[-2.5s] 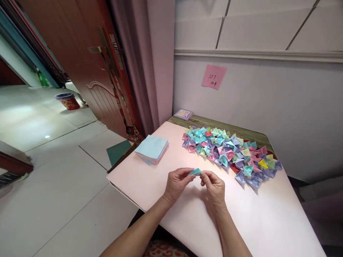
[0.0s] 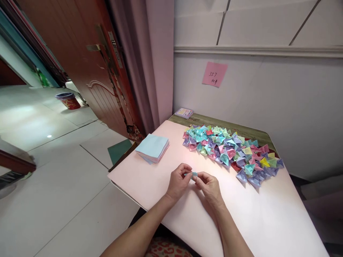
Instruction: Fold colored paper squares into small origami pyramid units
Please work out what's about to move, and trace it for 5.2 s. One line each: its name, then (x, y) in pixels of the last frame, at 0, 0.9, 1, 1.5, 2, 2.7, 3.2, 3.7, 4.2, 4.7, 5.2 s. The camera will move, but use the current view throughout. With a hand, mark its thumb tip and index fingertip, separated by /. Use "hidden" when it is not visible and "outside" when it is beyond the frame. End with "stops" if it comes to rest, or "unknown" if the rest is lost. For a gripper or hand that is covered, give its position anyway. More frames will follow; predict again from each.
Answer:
left hand: (194, 174)/(192, 171) (194, 174)/(193, 175) (195, 176)/(194, 175) (193, 173)/(192, 175) (195, 174)/(193, 178) (197, 178)/(193, 181) (195, 175)/(195, 180) (199, 179)/(197, 181) (196, 175)/(196, 180) (195, 177)/(193, 180) (192, 174)/(193, 173)
right hand: (194, 177)/(194, 178) (201, 172)/(199, 173) (200, 172)/(198, 174) (198, 174)/(197, 174) (195, 176)/(193, 176) (195, 176)/(194, 173) (196, 177)/(195, 173) (199, 177)/(193, 176) (198, 178)/(197, 169) (196, 177)/(193, 175) (195, 178)/(194, 174)

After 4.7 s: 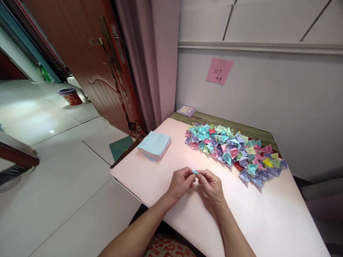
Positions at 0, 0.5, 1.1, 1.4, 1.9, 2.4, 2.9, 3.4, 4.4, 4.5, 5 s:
small light blue origami unit: (195, 173) (197, 172) (196, 174) (197, 178) (197, 185) (196, 181) stops
left hand: (197, 175)/(196, 178) (194, 173)/(196, 171) (196, 175)/(195, 178) (196, 176)/(196, 181) (181, 161)/(182, 164) (197, 186)/(197, 186) (188, 175)/(192, 177) (192, 177)/(189, 180) (188, 178)/(191, 178) (187, 179)/(191, 179) (192, 178)/(194, 180)
right hand: (199, 175)/(195, 173) (197, 176)/(197, 172) (199, 176)/(197, 179) (200, 175)/(199, 182) (217, 167)/(210, 168) (199, 183)/(197, 181) (201, 176)/(201, 179) (201, 176)/(201, 176) (201, 177)/(201, 181) stops

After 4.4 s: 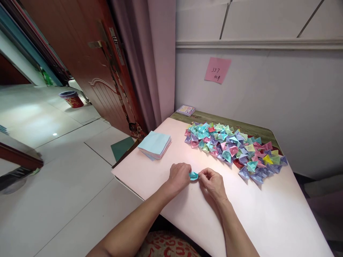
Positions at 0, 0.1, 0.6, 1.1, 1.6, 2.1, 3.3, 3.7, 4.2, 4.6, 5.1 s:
left hand: (187, 176)/(191, 176) (187, 177)/(191, 176) (191, 176)/(194, 178) (193, 175)/(194, 176) (193, 176)/(195, 177) (193, 175)/(195, 177) (187, 178)/(189, 178) (189, 173)/(191, 173) (192, 176)/(192, 174) (191, 169)/(188, 170) (192, 178)/(195, 180)
right hand: (200, 174)/(200, 178) (200, 175)/(200, 178) (200, 175)/(200, 179) (197, 176)/(199, 177) (200, 178)/(199, 175) (201, 178)/(198, 172) (195, 178)/(193, 177) (196, 177)/(195, 178) (197, 176)/(194, 178) (197, 175)/(197, 173) (215, 166)/(214, 165)

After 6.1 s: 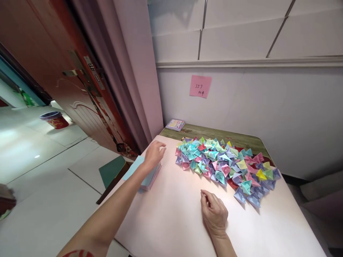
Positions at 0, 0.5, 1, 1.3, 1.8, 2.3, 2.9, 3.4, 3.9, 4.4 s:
light blue paper square: (138, 170) (138, 170) (138, 170) (142, 169) (186, 189) (185, 198) (185, 194) (185, 191) (177, 185) (181, 185)
left hand: (165, 148)/(166, 147) (151, 186)/(149, 180) (149, 185)/(146, 182) (148, 182)/(146, 183) (172, 205)/(177, 210) (169, 211)/(175, 209) (186, 216)/(190, 204) (182, 212)/(183, 209) (181, 188)/(183, 191) (187, 197)/(191, 198)
right hand: (204, 195)/(201, 192) (202, 197)/(200, 195) (200, 196)/(199, 194) (201, 195)/(200, 194) (193, 209)/(187, 197) (203, 206)/(199, 202) (194, 196)/(201, 190) (194, 190)/(196, 196) (196, 202)/(198, 184) (193, 194)/(196, 200)

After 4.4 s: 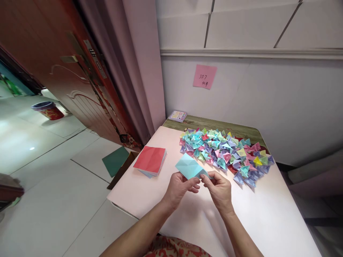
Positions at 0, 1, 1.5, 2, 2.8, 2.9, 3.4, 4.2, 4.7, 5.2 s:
light blue paper square: (190, 168) (198, 178) (199, 181) (199, 177) (201, 180) (199, 183) (194, 183) (200, 184) (203, 183) (208, 187)
left hand: (198, 177)/(199, 178) (197, 179)/(193, 182) (200, 179)/(197, 181) (199, 178)/(195, 162) (196, 181)/(200, 180) (196, 182)/(200, 182) (190, 177)/(189, 182) (195, 176)/(194, 182) (197, 176)/(198, 183) (204, 189)/(205, 192)
right hand: (202, 175)/(204, 180) (203, 173)/(202, 175) (204, 177)/(202, 179) (203, 180)/(204, 170) (208, 180)/(205, 176) (208, 181)/(205, 178) (226, 176)/(225, 176) (205, 175)/(200, 174) (199, 186)/(199, 181) (199, 188)/(202, 180)

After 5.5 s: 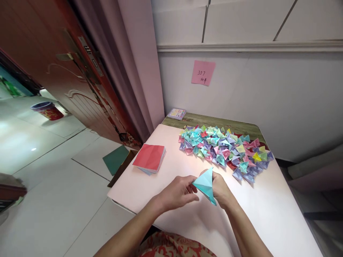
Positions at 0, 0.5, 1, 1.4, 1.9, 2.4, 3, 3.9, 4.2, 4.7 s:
light blue paper square: (206, 184) (188, 166) (191, 170) (195, 173) (194, 171) (193, 170) (196, 172) (195, 173) (194, 171) (198, 181)
left hand: (200, 200)/(202, 191) (191, 175)/(193, 183) (195, 178)/(197, 189) (195, 175)/(194, 181) (193, 173)/(195, 174) (195, 171)/(197, 171) (194, 171)/(198, 174) (198, 178)/(199, 175) (196, 176)/(194, 173) (199, 181)/(195, 181)
right hand: (197, 185)/(200, 181) (212, 167)/(204, 165) (213, 167)/(209, 167) (197, 175)/(199, 185) (199, 173)/(197, 173) (200, 177)/(198, 171) (198, 177)/(199, 165) (199, 177)/(196, 172) (198, 175)/(196, 175) (196, 176)/(195, 179)

